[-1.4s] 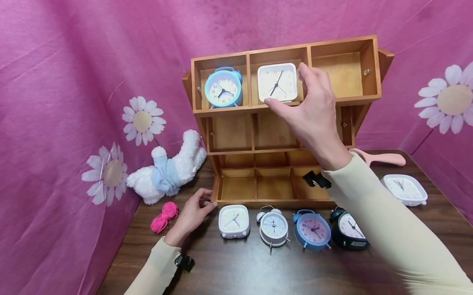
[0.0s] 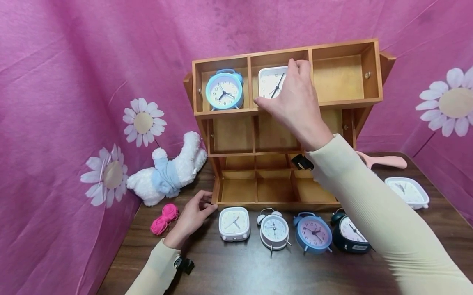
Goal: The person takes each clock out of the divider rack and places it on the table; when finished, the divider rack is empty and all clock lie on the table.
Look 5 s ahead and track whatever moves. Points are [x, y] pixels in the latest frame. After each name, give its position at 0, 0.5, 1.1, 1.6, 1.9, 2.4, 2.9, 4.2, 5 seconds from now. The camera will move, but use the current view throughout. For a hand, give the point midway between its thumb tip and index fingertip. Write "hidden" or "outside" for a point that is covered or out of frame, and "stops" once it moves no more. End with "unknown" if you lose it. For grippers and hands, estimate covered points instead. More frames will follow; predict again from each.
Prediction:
white square alarm clock: [277, 86] [278, 81] [285, 72] [308, 81] [322, 90] [352, 112] [381, 137] [408, 214] [392, 229]
right hand: [279, 77] [282, 75] [290, 64] [314, 71] [328, 80] [361, 103] [393, 129] [420, 208] [401, 223]

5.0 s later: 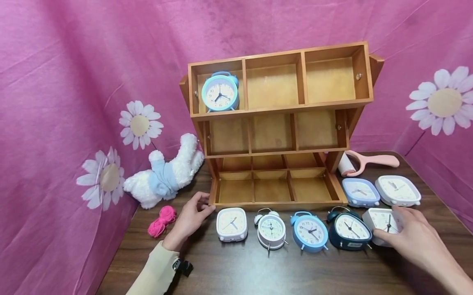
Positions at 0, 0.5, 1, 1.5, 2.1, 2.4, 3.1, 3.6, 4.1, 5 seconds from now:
right hand: [394, 219] [392, 222] [393, 219] [400, 213] [394, 208] [389, 207] [378, 195] [363, 177] [336, 157] [286, 126]

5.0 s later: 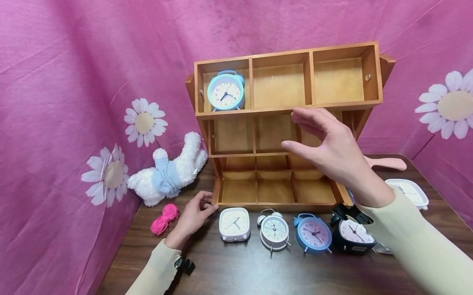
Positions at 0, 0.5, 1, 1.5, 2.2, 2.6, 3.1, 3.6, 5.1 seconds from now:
light blue round twin-bell alarm clock: [225, 92] [225, 92] [225, 92] [224, 92] [225, 91] [225, 91] [225, 92] [221, 85] [267, 103]
right hand: [292, 126] [264, 108] [237, 89] [224, 83] [223, 83] [223, 83] [223, 83] [218, 82] [269, 97]

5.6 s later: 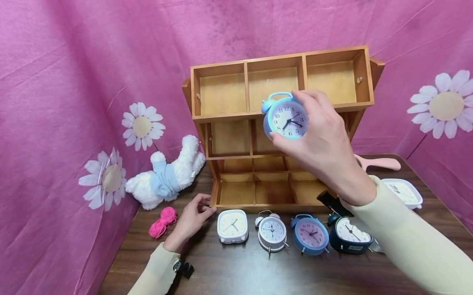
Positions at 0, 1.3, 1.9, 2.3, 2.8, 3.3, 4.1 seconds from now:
light blue round twin-bell alarm clock: [286, 119] [370, 158] [407, 186] [422, 200] [436, 224] [433, 229] [429, 236]
right hand: [288, 112] [378, 152] [417, 177] [436, 190] [450, 209] unknown

